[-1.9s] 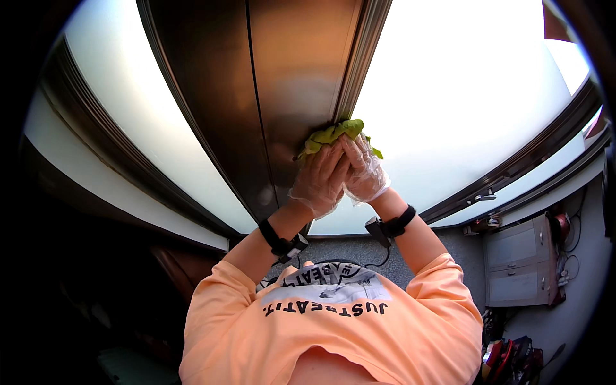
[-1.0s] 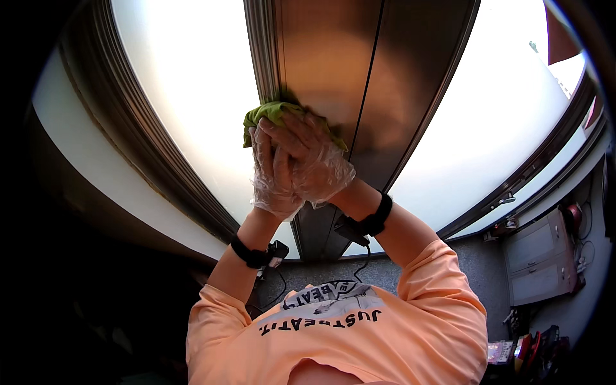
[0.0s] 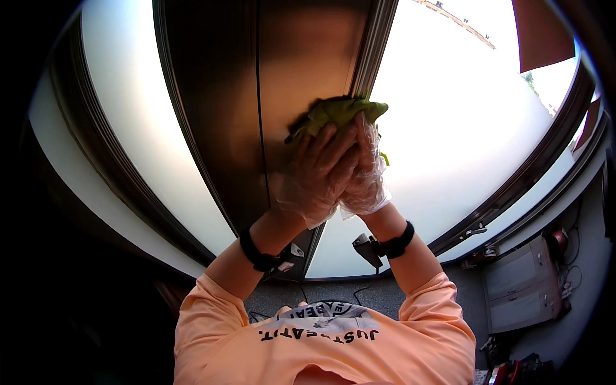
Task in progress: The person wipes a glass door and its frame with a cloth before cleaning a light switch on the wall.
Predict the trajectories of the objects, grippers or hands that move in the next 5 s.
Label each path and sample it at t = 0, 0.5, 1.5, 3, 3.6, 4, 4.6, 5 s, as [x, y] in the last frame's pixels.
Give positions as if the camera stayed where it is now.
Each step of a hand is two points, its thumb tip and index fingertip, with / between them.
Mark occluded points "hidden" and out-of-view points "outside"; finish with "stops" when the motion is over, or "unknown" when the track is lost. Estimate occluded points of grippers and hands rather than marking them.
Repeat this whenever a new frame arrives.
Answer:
green cleaning cloth: [337, 115] [325, 85] [328, 113] [334, 89] [350, 93] [313, 80] [331, 82] [338, 87]
left hand: [342, 181]/[360, 143] [334, 154]/[332, 118] [342, 175]/[355, 142] [337, 164]/[354, 130] [364, 147]/[375, 125] [334, 141]/[353, 105] [335, 163]/[344, 116] [346, 155]/[364, 126]
right hand: [326, 160]/[341, 125] [302, 146]/[303, 107] [326, 157]/[335, 122] [330, 150]/[328, 127] [327, 141]/[366, 92] [316, 132]/[340, 91] [319, 150]/[324, 115] [323, 145]/[344, 105]

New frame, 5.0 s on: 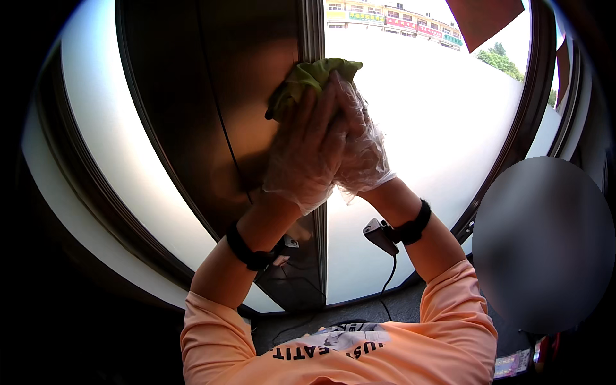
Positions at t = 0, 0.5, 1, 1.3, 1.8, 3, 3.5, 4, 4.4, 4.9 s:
green cleaning cloth: [313, 79] [397, 126] [317, 60] [311, 64] [312, 70] [299, 80] [314, 87] [327, 98] [312, 95] [300, 119]
left hand: [333, 149]/[345, 112] [336, 134]/[353, 95] [326, 136]/[331, 85] [325, 141]/[317, 96] [328, 135]/[334, 116] [318, 151]/[311, 113] [334, 152]/[340, 125] [339, 171]/[344, 141] [316, 166]/[315, 125] [322, 192]/[316, 139]
right hand: [307, 140]/[320, 94] [324, 135]/[351, 78] [307, 112]/[328, 57] [299, 129]/[307, 85] [308, 137]/[310, 98] [291, 145]/[290, 110] [311, 144]/[315, 112] [315, 158]/[316, 118] [301, 149]/[296, 100] [298, 174]/[289, 134]

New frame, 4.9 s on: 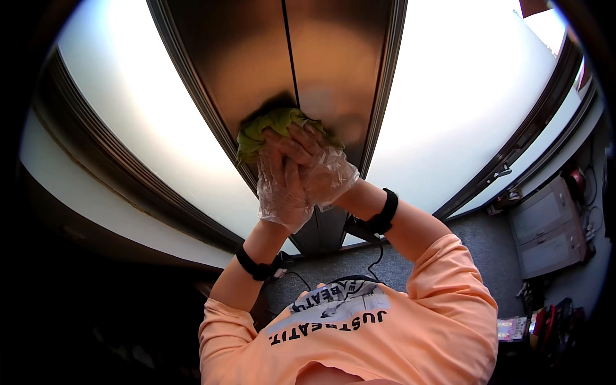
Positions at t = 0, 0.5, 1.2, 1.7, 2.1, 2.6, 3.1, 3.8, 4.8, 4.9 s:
green cleaning cloth: [274, 125] [290, 127] [288, 127] [285, 158] [295, 149] [329, 162] [293, 163] [293, 169] [306, 161] [308, 165]
left hand: [311, 183]/[292, 145] [316, 181]/[312, 150] [307, 184]/[304, 157] [315, 204]/[300, 169] [322, 196]/[313, 165] [330, 209]/[335, 186] [314, 207]/[303, 176] [321, 218]/[311, 181] [317, 211]/[319, 184] [320, 212]/[320, 184]
right hand: [283, 178]/[265, 149] [298, 170]/[290, 147] [286, 181]/[274, 156] [292, 196]/[276, 176] [303, 184]/[295, 157] [321, 200]/[313, 177] [295, 200]/[287, 181] [309, 208]/[291, 186] [307, 206]/[293, 184] [313, 198]/[302, 181]

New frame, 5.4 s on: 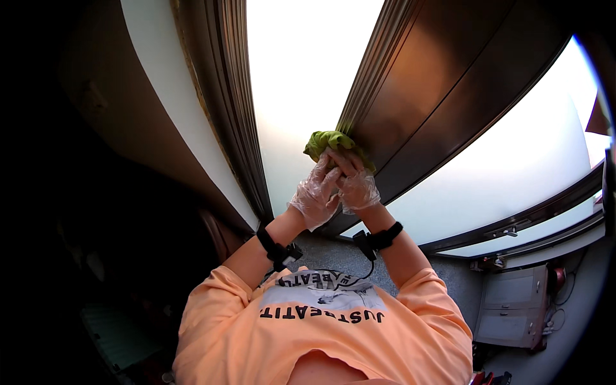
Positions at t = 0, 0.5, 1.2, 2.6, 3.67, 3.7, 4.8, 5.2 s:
green cleaning cloth: [332, 144] [324, 159] [298, 152] [146, 69] [228, 147] [230, 145] [282, 203] [234, 168]
left hand: [335, 198]/[339, 166] [327, 180]/[321, 159] [266, 160]/[256, 133] [158, 70]/[135, 69] [232, 124]/[216, 118] [240, 129]/[224, 120] [293, 192]/[283, 169] [231, 150]/[222, 133]
right hand: [334, 176]/[327, 160] [328, 185]/[319, 177] [349, 150]/[335, 144] [366, 178]/[372, 136] [402, 193]/[404, 169] [404, 197]/[403, 180] [308, 175]/[305, 166] [327, 172]/[308, 159]

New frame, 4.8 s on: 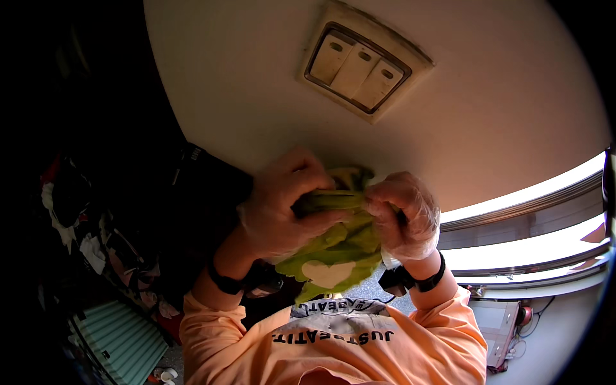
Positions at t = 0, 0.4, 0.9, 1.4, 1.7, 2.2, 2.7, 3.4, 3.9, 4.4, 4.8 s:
green cleaning cloth: [332, 236] [308, 202] [195, 139] [299, 139] [298, 145] [301, 142] [295, 144] [309, 162] [301, 159] [300, 147] [383, 78]
left hand: [344, 222]/[332, 194] [301, 173]/[288, 145] [323, 63]/[354, 29] [283, 97]/[303, 75] [285, 119]/[297, 96] [300, 107]/[292, 89] [287, 111]/[304, 91] [303, 127]/[318, 110] [334, 142]/[349, 123] [346, 141]/[359, 129] [383, 93]/[369, 87]
right hand: [364, 203]/[370, 195] [389, 202]/[388, 191] [486, 204]/[485, 196] [474, 190]/[472, 179] [479, 190]/[471, 177] [480, 192]/[472, 179] [478, 192]/[469, 180] [472, 192]/[463, 178] [475, 193]/[467, 180] [467, 185]/[460, 170] [461, 186]/[455, 172]

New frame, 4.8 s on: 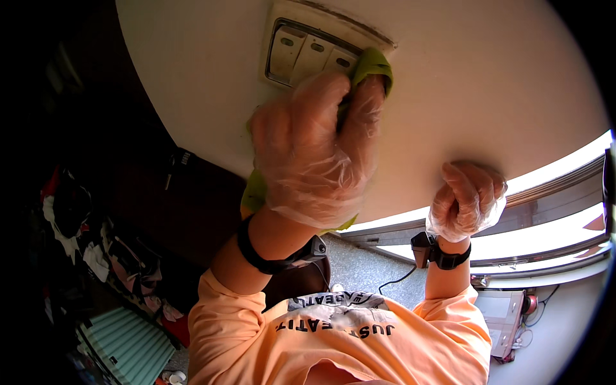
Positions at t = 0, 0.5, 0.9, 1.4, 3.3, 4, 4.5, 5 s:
green cleaning cloth: [364, 77] [324, 108] [318, 113] [311, 123] [310, 130] [326, 131] [312, 157] [301, 150]
left hand: [365, 91]/[349, 87] [332, 106]/[331, 98] [316, 116]/[340, 100] [318, 125]/[345, 103] [311, 121]/[337, 105] [324, 99]/[342, 82] [308, 135]/[321, 122] [279, 116]/[304, 84]

